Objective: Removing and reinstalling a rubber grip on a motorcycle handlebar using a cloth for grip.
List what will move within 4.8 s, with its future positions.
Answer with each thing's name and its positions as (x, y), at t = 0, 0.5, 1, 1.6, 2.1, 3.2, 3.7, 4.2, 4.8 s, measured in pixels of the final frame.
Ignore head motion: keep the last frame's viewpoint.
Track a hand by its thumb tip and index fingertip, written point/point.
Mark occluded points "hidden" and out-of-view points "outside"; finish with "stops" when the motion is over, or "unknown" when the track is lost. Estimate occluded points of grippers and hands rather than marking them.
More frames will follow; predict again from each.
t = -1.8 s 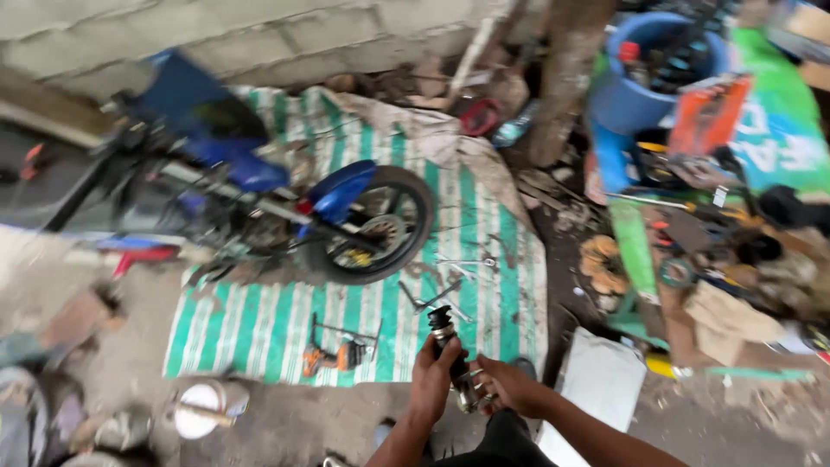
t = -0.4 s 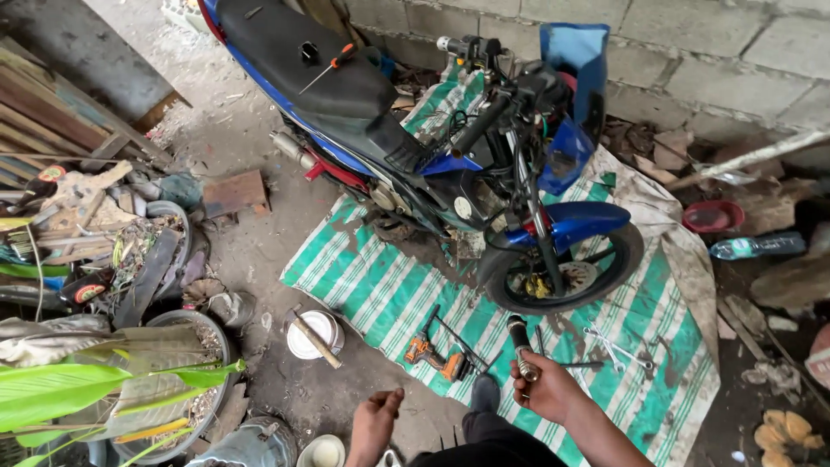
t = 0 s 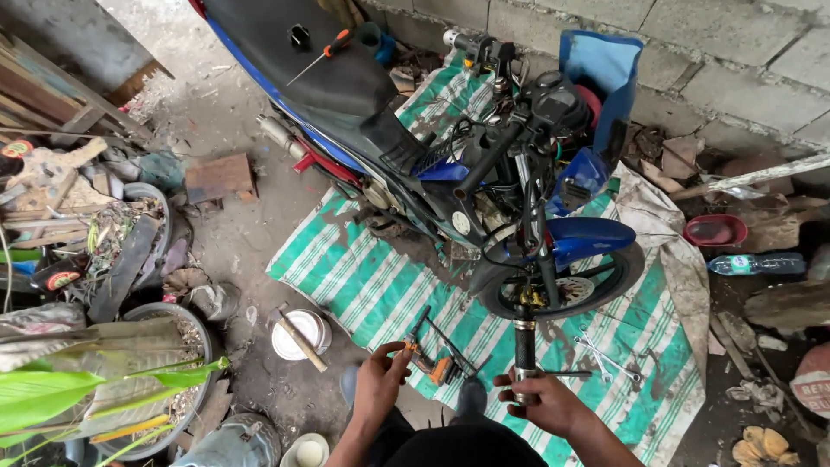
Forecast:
black throttle grip with silver end: (525, 353) (495, 317) (407, 261) (392, 189) (421, 246) (404, 285) stops
left hand: (409, 348)/(407, 347) (382, 265)/(384, 264) (330, 169)/(341, 166) (398, 180)/(402, 191) (403, 221)/(422, 215) (415, 196)/(450, 192) (418, 197)/(452, 193) (413, 194)/(446, 192) (393, 199)/(421, 199)
right hand: (513, 382)/(510, 376) (478, 327)/(478, 329) (389, 270)/(412, 277) (372, 182)/(408, 186) (399, 246)/(420, 252) (387, 270)/(392, 287) (386, 273)/(391, 290) (386, 273)/(396, 292) (384, 277)/(385, 288)

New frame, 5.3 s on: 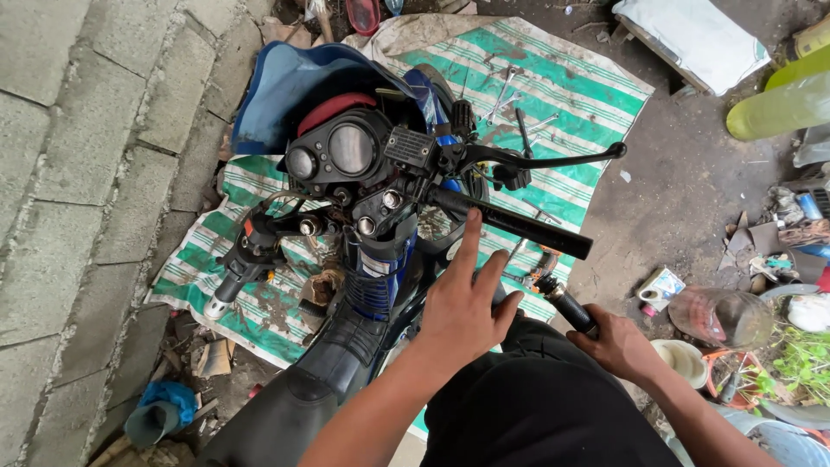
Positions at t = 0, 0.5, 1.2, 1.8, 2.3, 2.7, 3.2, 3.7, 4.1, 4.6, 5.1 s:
black throttle grip with silver end: (572, 310) (573, 311) (514, 301) (435, 421) outside outside outside outside outside outside outside
left hand: (521, 287)/(506, 255) (494, 309)/(495, 290) (456, 306)/(458, 305) (403, 391)/(411, 397) (416, 464)/(406, 466) outside outside outside outside outside outside
right hand: (571, 335)/(577, 320) (571, 336)/(578, 317) (507, 334)/(517, 320) (527, 385)/(518, 376) outside/(456, 432) outside outside outside outside outside outside

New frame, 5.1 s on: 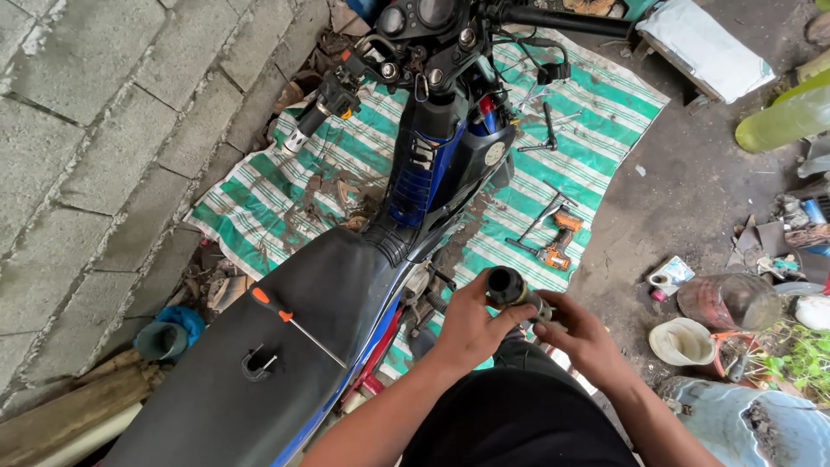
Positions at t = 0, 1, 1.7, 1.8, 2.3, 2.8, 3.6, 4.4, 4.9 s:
black throttle grip with silver end: (519, 296) (604, 253) (664, 199) (665, 183) (661, 127) (767, 139) (728, 143) (685, 68) (674, 56)
left hand: (531, 306)/(520, 284) (603, 241)/(589, 231) (643, 181)/(628, 166) (675, 163)/(644, 144) (708, 109)/(677, 90) (760, 117)/(742, 94) (704, 127)/(698, 108) (640, 69)/(644, 57) (626, 64)/(633, 57)
right hand: (536, 326)/(532, 297) (634, 295)/(606, 265) (691, 221)/(666, 206) (684, 211)/(660, 196) (637, 179)/(625, 172) (756, 135)/(714, 158) (779, 164)/(752, 156) (737, 74)/(732, 63) (730, 61)/(725, 48)

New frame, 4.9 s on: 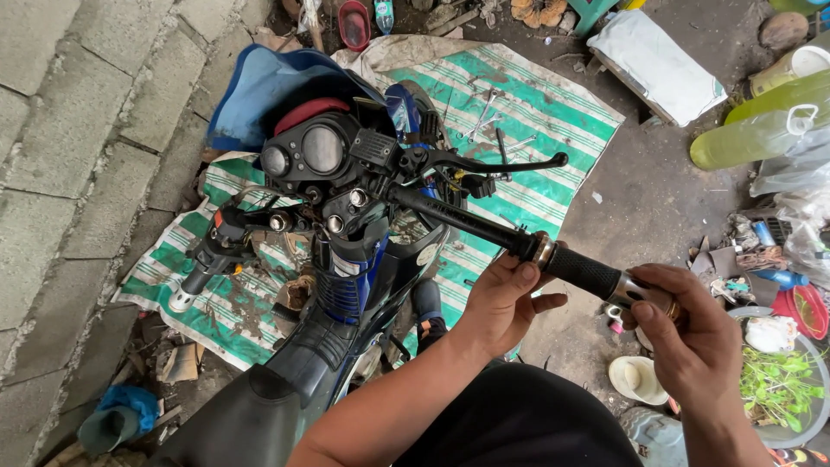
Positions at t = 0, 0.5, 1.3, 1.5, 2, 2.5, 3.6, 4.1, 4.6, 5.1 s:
black throttle grip with silver end: (584, 271) (559, 260) (506, 239) (495, 235) (477, 227) (481, 228) (607, 278) (618, 339) (606, 358) (610, 405)
left hand: (534, 268)/(544, 250) (512, 258)/(512, 260) (464, 238)/(461, 245) (455, 233)/(463, 228) (437, 224)/(440, 224) (444, 226)/(446, 221) (568, 279)/(564, 257) (597, 334)/(576, 290) (517, 296)/(503, 289) (520, 284)/(505, 267)
right hand: (640, 306)/(637, 274) (617, 294)/(614, 263) (555, 270)/(554, 240) (545, 268)/(544, 237) (526, 259)/(524, 230) (531, 260)/(529, 231) (666, 309)/(663, 279) (610, 369)/(609, 361) (605, 389)/(606, 383) (601, 432)/(609, 432)

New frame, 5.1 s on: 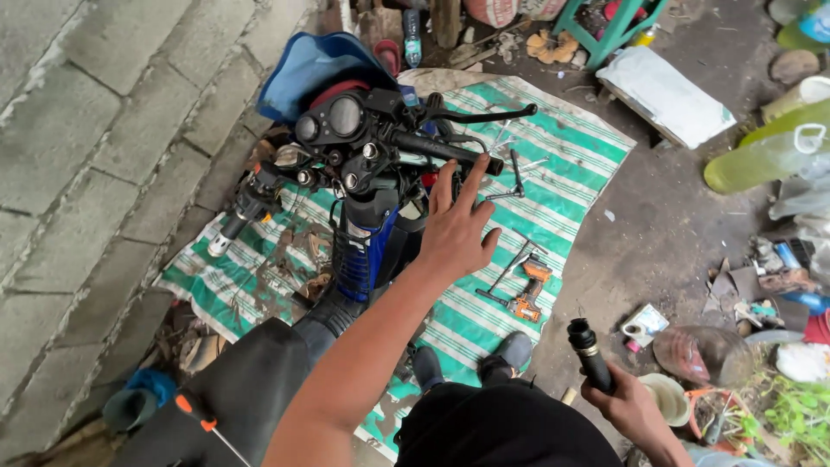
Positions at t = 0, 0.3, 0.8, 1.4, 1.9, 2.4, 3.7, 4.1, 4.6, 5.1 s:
black throttle grip with silver end: (594, 365) (603, 390) (594, 383) (584, 370) (575, 368) (574, 364) (557, 358) (577, 335) (592, 296) (559, 249)
left hand: (501, 226)/(488, 212) (486, 224)/(476, 207) (477, 235)/(463, 219) (489, 246)/(478, 228) (483, 230)/(468, 214) (474, 228)/(462, 217) (466, 216)/(452, 204) (497, 227)/(492, 201) (419, 175)/(430, 142) (441, 169)/(446, 147)
right hand: (585, 390)/(594, 390) (588, 413)/(587, 408) (580, 408)/(591, 411) (577, 397)/(586, 399) (571, 396)/(576, 392) (566, 392)/(575, 391) (553, 386)/(561, 385) (575, 362)/(574, 355) (590, 319)/(595, 320) (556, 269)/(565, 271)

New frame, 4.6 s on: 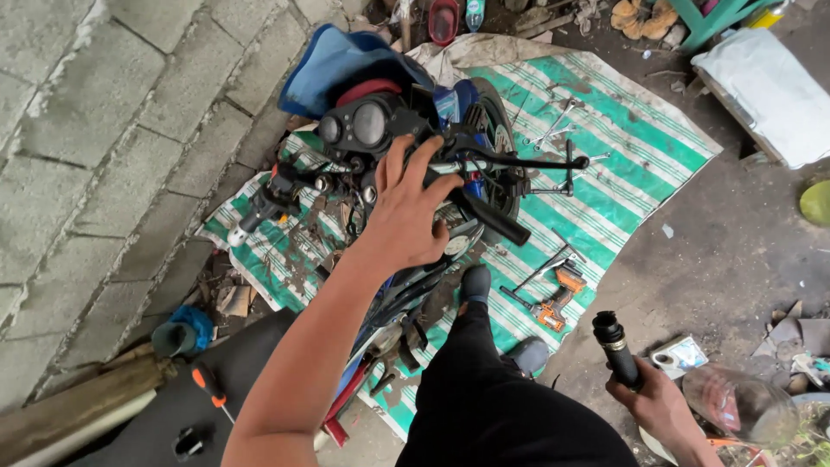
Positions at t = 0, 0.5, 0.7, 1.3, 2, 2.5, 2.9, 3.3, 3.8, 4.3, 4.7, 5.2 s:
black throttle grip with silver end: (620, 358) (593, 298) (591, 291) (585, 287) (595, 295) (587, 336) (538, 350) (357, 403) (237, 375) (233, 374) (245, 367) (249, 373)
left hand: (439, 219)/(456, 184) (464, 218)/(473, 195) (474, 223)/(481, 199) (495, 227)/(499, 230) (441, 161)/(442, 161) (441, 333)/(421, 301) (433, 402)/(442, 402) (307, 455)/(317, 428) outside outside outside outside
right hand: (612, 384)/(618, 385) (585, 322)/(595, 325) (584, 313)/(595, 315) (576, 310)/(588, 308) (586, 319)/(596, 319) (592, 363)/(595, 356) (541, 382)/(546, 370) (357, 429)/(369, 404) (230, 402)/(253, 370) (222, 402)/(250, 367) (239, 392)/(258, 360) (248, 399)/(258, 389)

